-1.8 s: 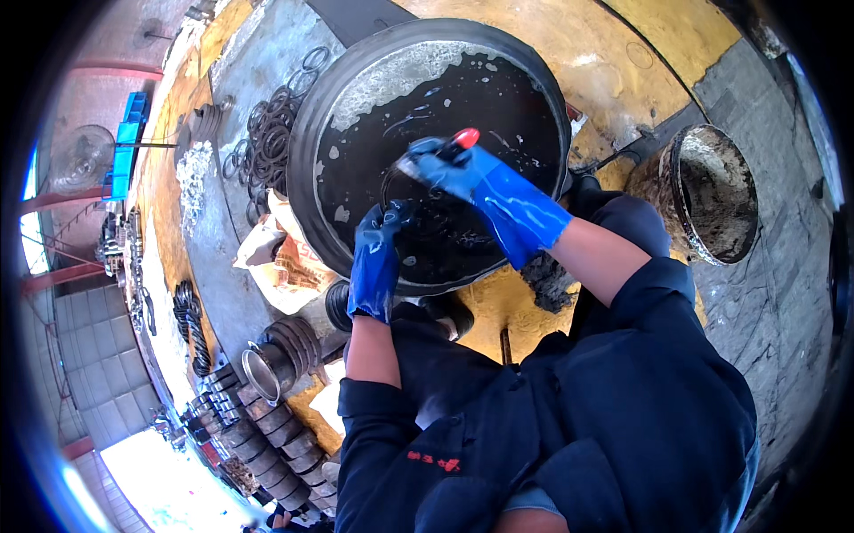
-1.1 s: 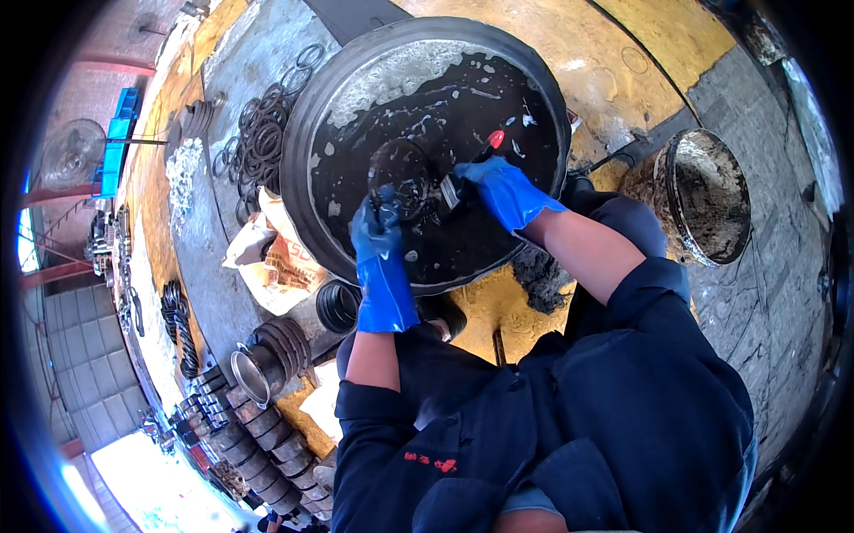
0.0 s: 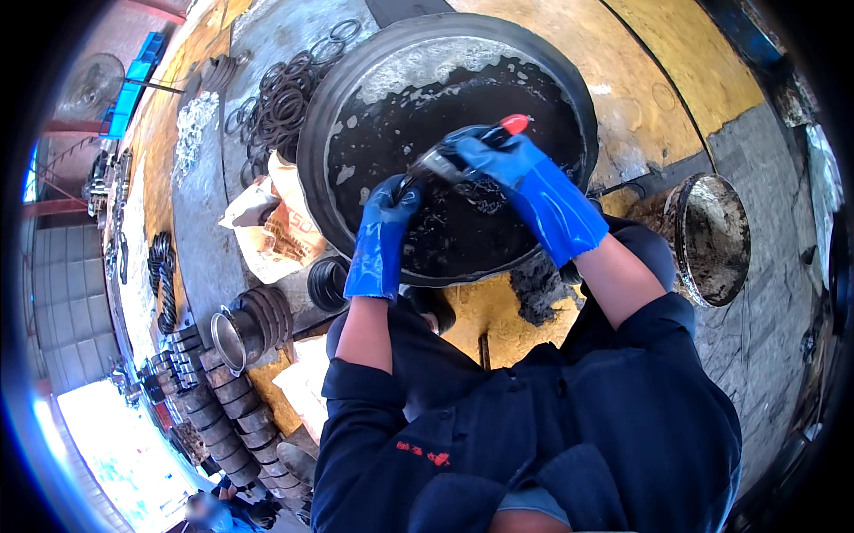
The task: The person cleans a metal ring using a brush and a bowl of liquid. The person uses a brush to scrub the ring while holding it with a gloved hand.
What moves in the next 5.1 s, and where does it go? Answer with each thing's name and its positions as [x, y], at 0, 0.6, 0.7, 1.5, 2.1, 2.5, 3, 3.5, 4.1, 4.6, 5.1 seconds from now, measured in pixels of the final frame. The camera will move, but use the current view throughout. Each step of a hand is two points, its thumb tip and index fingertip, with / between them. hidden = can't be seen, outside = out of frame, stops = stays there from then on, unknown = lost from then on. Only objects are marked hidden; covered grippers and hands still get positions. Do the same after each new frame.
paintbrush with red-tipped black handle: [470, 151] [499, 162] [479, 150] [472, 194] [454, 155] [466, 193] [476, 176] [467, 191] [462, 155] [461, 198] [465, 192]
metal ring: [430, 191] [420, 181] [413, 190] [413, 180] [427, 191] [414, 177] [415, 165] [447, 194] [424, 190] [408, 179] [432, 179]
left hand: [414, 195]/[415, 181] [395, 177]/[398, 165] [395, 184]/[397, 173] [397, 176]/[396, 163] [413, 180]/[413, 167] [397, 173]/[396, 160] [383, 176]/[387, 151] [438, 198]/[439, 180] [407, 179]/[410, 168] [393, 176]/[392, 162] [420, 176]/[422, 164]
right hand: [459, 144]/[451, 145] [490, 154]/[489, 159] [469, 150]/[466, 146] [462, 193]/[467, 199] [454, 164]/[449, 144] [454, 193]/[456, 196] [454, 175]/[456, 176] [472, 190]/[467, 174] [458, 159]/[452, 147] [454, 188]/[452, 188] [457, 188]/[464, 190]

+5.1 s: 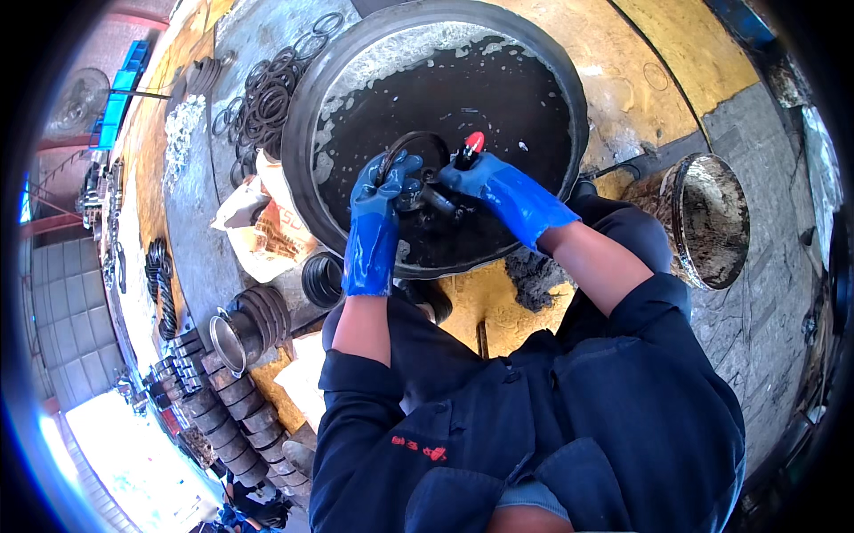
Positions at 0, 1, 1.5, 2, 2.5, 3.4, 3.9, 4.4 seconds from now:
paintbrush with red-tipped black handle: [450, 180] [442, 169] [446, 167] [476, 146] [434, 195] [460, 135] [449, 147] [442, 193]
metal ring: [414, 169] [386, 171] [397, 173] [436, 185] [415, 216] [423, 185] [428, 189] [401, 181]
left hand: [401, 168]/[403, 155] [361, 169]/[361, 155] [380, 168]/[382, 157] [424, 185]/[423, 153] [390, 187]/[395, 186] [408, 190]/[410, 178] [414, 186]/[420, 175] [386, 180]/[398, 172]
right hand: [441, 176]/[449, 178] [435, 167]/[435, 169] [441, 175]/[432, 154] [461, 154]/[460, 158] [428, 205]/[429, 202] [445, 131]/[444, 139] [449, 141]/[435, 148] [437, 198]/[443, 190]

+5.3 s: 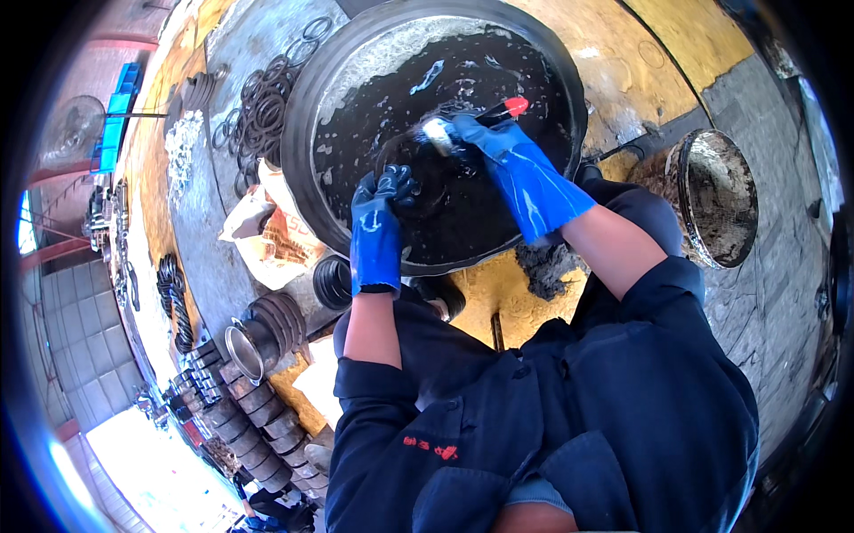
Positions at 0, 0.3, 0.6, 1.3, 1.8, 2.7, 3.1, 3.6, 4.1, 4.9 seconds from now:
paintbrush with red-tipped black handle: [464, 125] [457, 121] [473, 155] [460, 164] [444, 159] [445, 141] [451, 165] stops
metal ring: [414, 175] [421, 163] [399, 157] [420, 174] [413, 171] [415, 157] [417, 154] [399, 137] [433, 176] [414, 155]
left hand: [392, 175]/[398, 167] [401, 175]/[402, 167] [382, 171]/[382, 160] [405, 170]/[389, 142] [395, 183]/[395, 179] [401, 172]/[404, 169] [401, 170]/[404, 166] [372, 165]/[382, 155] [420, 186]/[415, 171] [398, 170]/[401, 167]
right hand: [452, 124]/[449, 128] [449, 116]/[443, 114] [468, 154]/[462, 157] [464, 171]/[449, 156] [442, 164]/[438, 160] [437, 146]/[433, 132] [442, 159]/[439, 158] [441, 150]/[446, 153] [469, 172]/[462, 156] [446, 157]/[448, 156]

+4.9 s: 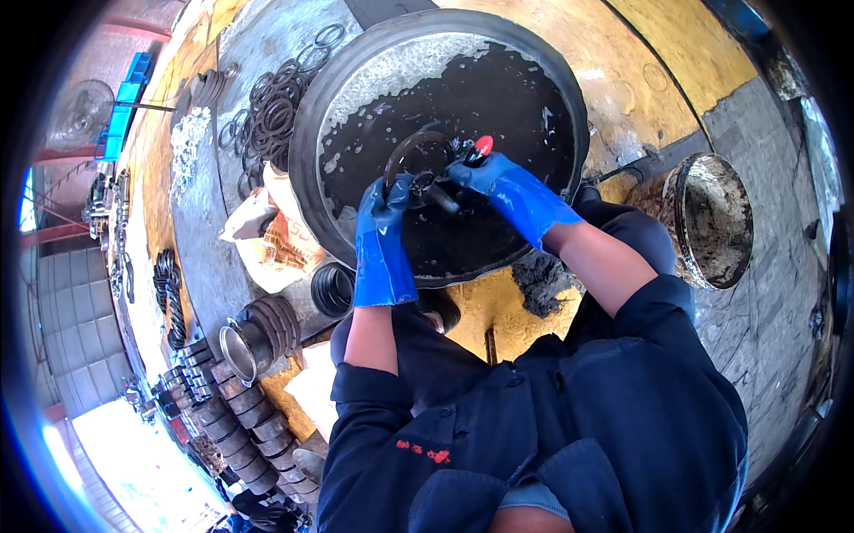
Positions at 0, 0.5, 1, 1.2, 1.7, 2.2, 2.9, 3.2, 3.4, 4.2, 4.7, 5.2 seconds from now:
paintbrush with red-tipped black handle: [455, 177] [446, 178] [428, 173] [449, 146] [481, 146] [453, 156] [521, 120] [537, 127] [516, 120] [524, 99] [510, 111] [500, 110]
metal ring: [419, 169] [410, 165] [419, 200] [424, 196] [393, 158] [388, 162] [446, 160] [462, 167] [449, 164] hidden hidden hidden
left hand: [403, 183]/[405, 180] [390, 184]/[392, 177] [402, 210]/[401, 194] [402, 198]/[397, 182] [375, 183]/[381, 172] [367, 183]/[377, 171] [415, 168]/[433, 158] [437, 180]/[452, 177] [427, 188]/[439, 188] [283, 140]/[299, 135] [442, 215]/[430, 195] [460, 212]/[455, 195]
right hand: [449, 172]/[452, 172] [441, 184]/[443, 169] [415, 177]/[408, 170] [434, 138]/[430, 139] [481, 130]/[478, 138] [442, 166]/[432, 153] [513, 113]/[513, 111] [521, 122]/[520, 113] [500, 120]/[496, 109] [519, 94]/[516, 89] [502, 107]/[498, 102] [493, 105]/[490, 101]

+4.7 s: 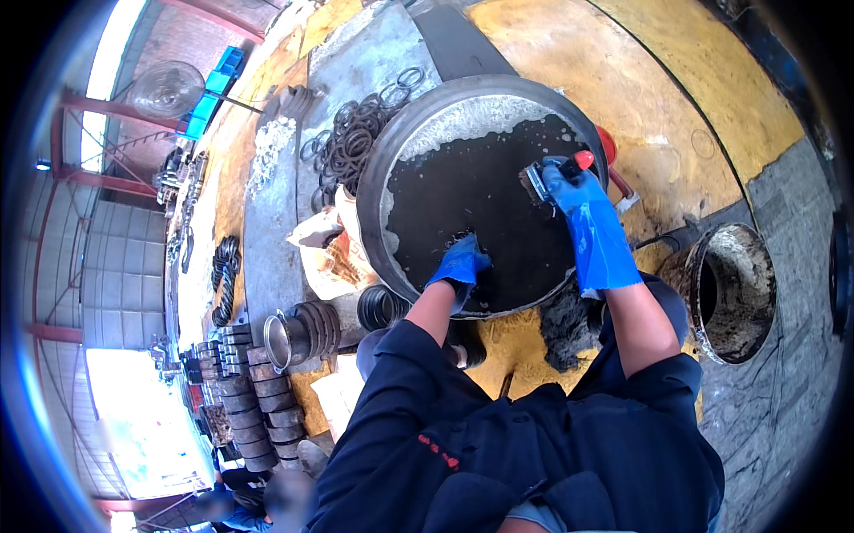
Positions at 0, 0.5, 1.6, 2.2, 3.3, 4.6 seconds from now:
paintbrush with red-tipped black handle: [554, 175] [544, 173] [522, 171] [530, 177] [475, 236] [514, 216]
metal ring: hidden hidden hidden hidden [474, 261] [465, 236]
left hand: [489, 259]/[482, 240] [501, 259]/[501, 243] [456, 242]/[456, 241] [456, 251]/[455, 242] [470, 249]/[478, 236] [451, 246]/[450, 237]
right hand: [546, 170]/[546, 165] [537, 168]/[538, 164] [517, 172]/[522, 170] [526, 177]/[530, 172] [471, 237]/[467, 227] [498, 214]/[506, 216]

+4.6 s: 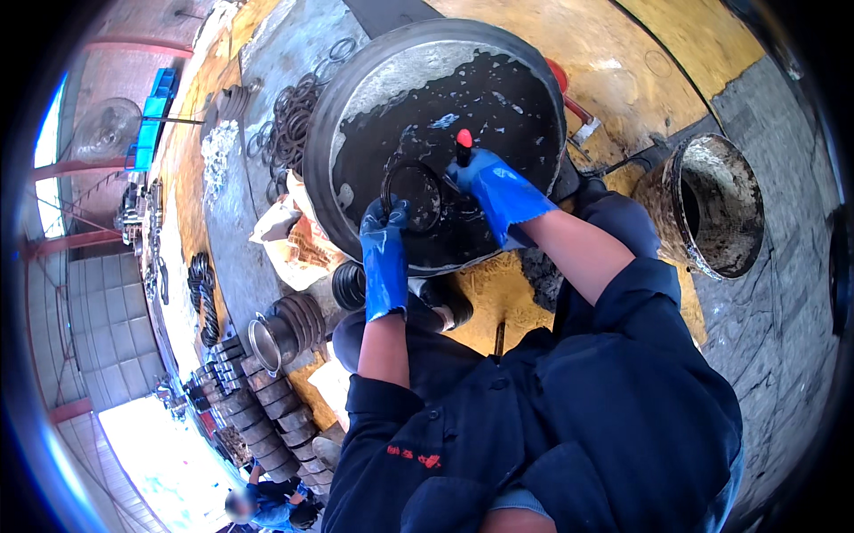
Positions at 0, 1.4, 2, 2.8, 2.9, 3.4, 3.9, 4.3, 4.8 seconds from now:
paintbrush with red-tipped black handle: [460, 164] [439, 184] [451, 166] [431, 160] [426, 167] [459, 154] [439, 162] [426, 154] [460, 187]
metal ring: [412, 196] [411, 178] [401, 171] [420, 205] [417, 206] [406, 199] [412, 200] [399, 196] [406, 180]
left hand: [400, 209]/[397, 201] [392, 187]/[391, 175] [376, 196]/[379, 185] [416, 200]/[413, 187] [410, 203]/[409, 189] [385, 195]/[385, 185] [394, 195]/[395, 186] [385, 187]/[387, 177] [388, 183]/[387, 173]
right hand: [443, 166]/[452, 166] [436, 185]/[436, 195] [424, 174]/[436, 176] [425, 156]/[424, 159] [420, 161]/[419, 164] [449, 157]/[455, 151] [442, 166]/[449, 156] [432, 154]/[434, 148] [450, 184]/[459, 185]

